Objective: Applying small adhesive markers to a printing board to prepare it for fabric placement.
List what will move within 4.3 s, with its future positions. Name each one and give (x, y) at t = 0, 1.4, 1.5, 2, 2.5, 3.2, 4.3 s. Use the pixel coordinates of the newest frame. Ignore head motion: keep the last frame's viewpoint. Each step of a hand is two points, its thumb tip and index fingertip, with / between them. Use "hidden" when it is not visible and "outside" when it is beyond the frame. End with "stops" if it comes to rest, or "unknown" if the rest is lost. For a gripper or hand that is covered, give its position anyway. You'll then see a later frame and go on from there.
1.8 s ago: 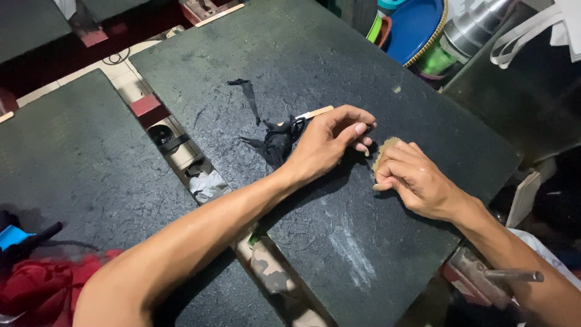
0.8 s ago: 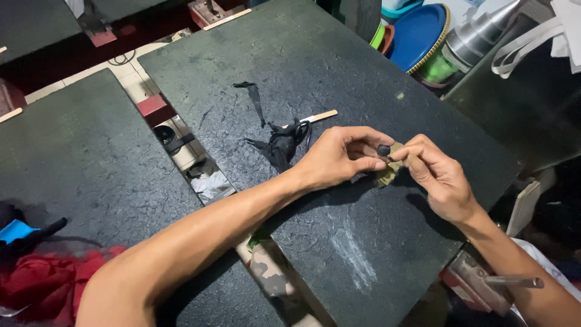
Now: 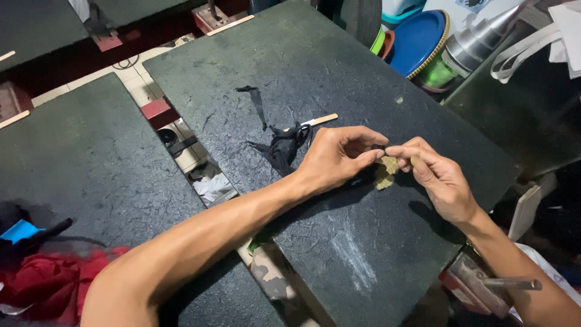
small black ball of adhesive: (379, 148) (364, 132) (363, 131) hidden hidden (360, 130) hidden
left hand: (381, 154)/(387, 138) (360, 130)/(375, 121) (358, 129)/(374, 120) (363, 128)/(373, 118) (365, 123)/(371, 131) (357, 131)/(372, 122) (367, 130)/(372, 128)
right hand: (414, 162)/(390, 149) (387, 175)/(382, 164) (382, 183)/(379, 178) (375, 189)/(376, 190) (377, 185)/(387, 192) (382, 185)/(392, 195) (379, 187)/(381, 191)

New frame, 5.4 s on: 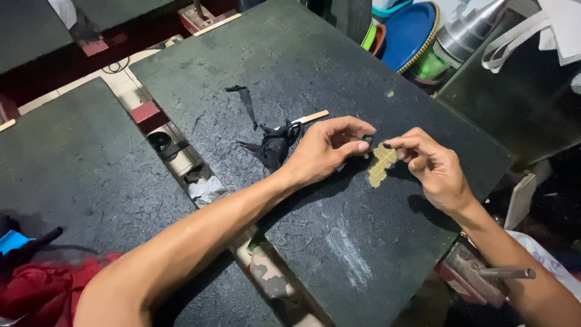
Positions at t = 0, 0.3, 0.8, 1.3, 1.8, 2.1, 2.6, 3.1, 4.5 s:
left hand: (371, 146)/(376, 130) (371, 155)/(372, 131) (371, 150)/(371, 129) (370, 141)/(369, 125) (369, 140)/(373, 124) (372, 142)/(373, 126) (369, 141)/(374, 128) (366, 137)/(375, 125) (361, 129)/(366, 119)
right hand: (412, 162)/(390, 143) (411, 165)/(382, 144) (380, 173)/(376, 136) (375, 189)/(367, 137) (389, 186)/(374, 135) (383, 192)/(370, 136) (401, 186)/(372, 141) (399, 178)/(377, 141) (390, 160)/(394, 169)

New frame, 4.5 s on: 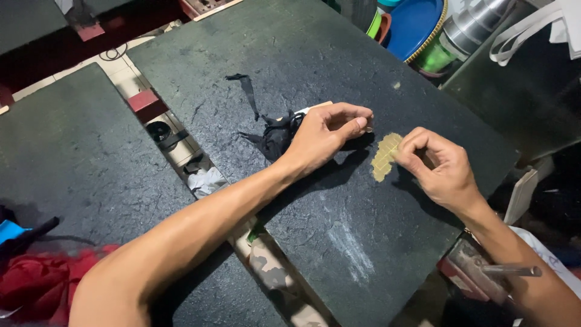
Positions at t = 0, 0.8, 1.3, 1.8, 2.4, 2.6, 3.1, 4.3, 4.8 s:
left hand: (366, 120)/(372, 110) (375, 149)/(388, 129) (378, 147)/(380, 121) (369, 133)/(379, 115) (365, 105)/(361, 143) (371, 115)/(354, 147) (364, 119)/(378, 122) (375, 122)/(365, 142) (374, 123)/(372, 138)
right hand: (395, 153)/(400, 162) (394, 155)/(410, 139) (380, 164)/(390, 124) (384, 167)/(399, 111) (381, 165)/(381, 176) (395, 166)/(384, 164) (399, 192)/(380, 176) (389, 179)/(382, 175) (375, 160)/(374, 160)

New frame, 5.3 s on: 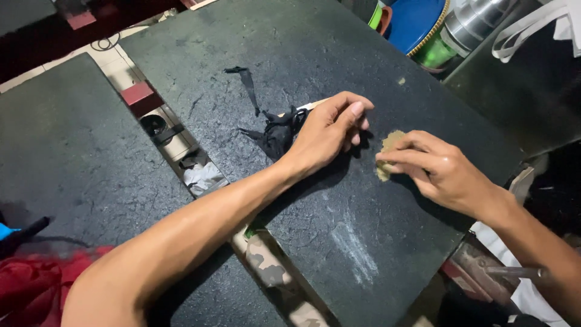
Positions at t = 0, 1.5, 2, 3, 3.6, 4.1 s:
left hand: (360, 104)/(373, 109) (349, 106)/(369, 99) (351, 107)/(369, 100) (350, 108)/(368, 98) (354, 103)/(369, 100) (363, 100)/(369, 114)
right hand: (391, 164)/(377, 156) (401, 142)/(388, 140) (402, 133)/(390, 143) (382, 137)/(385, 146) (409, 147)/(398, 142) (413, 178)/(404, 166)

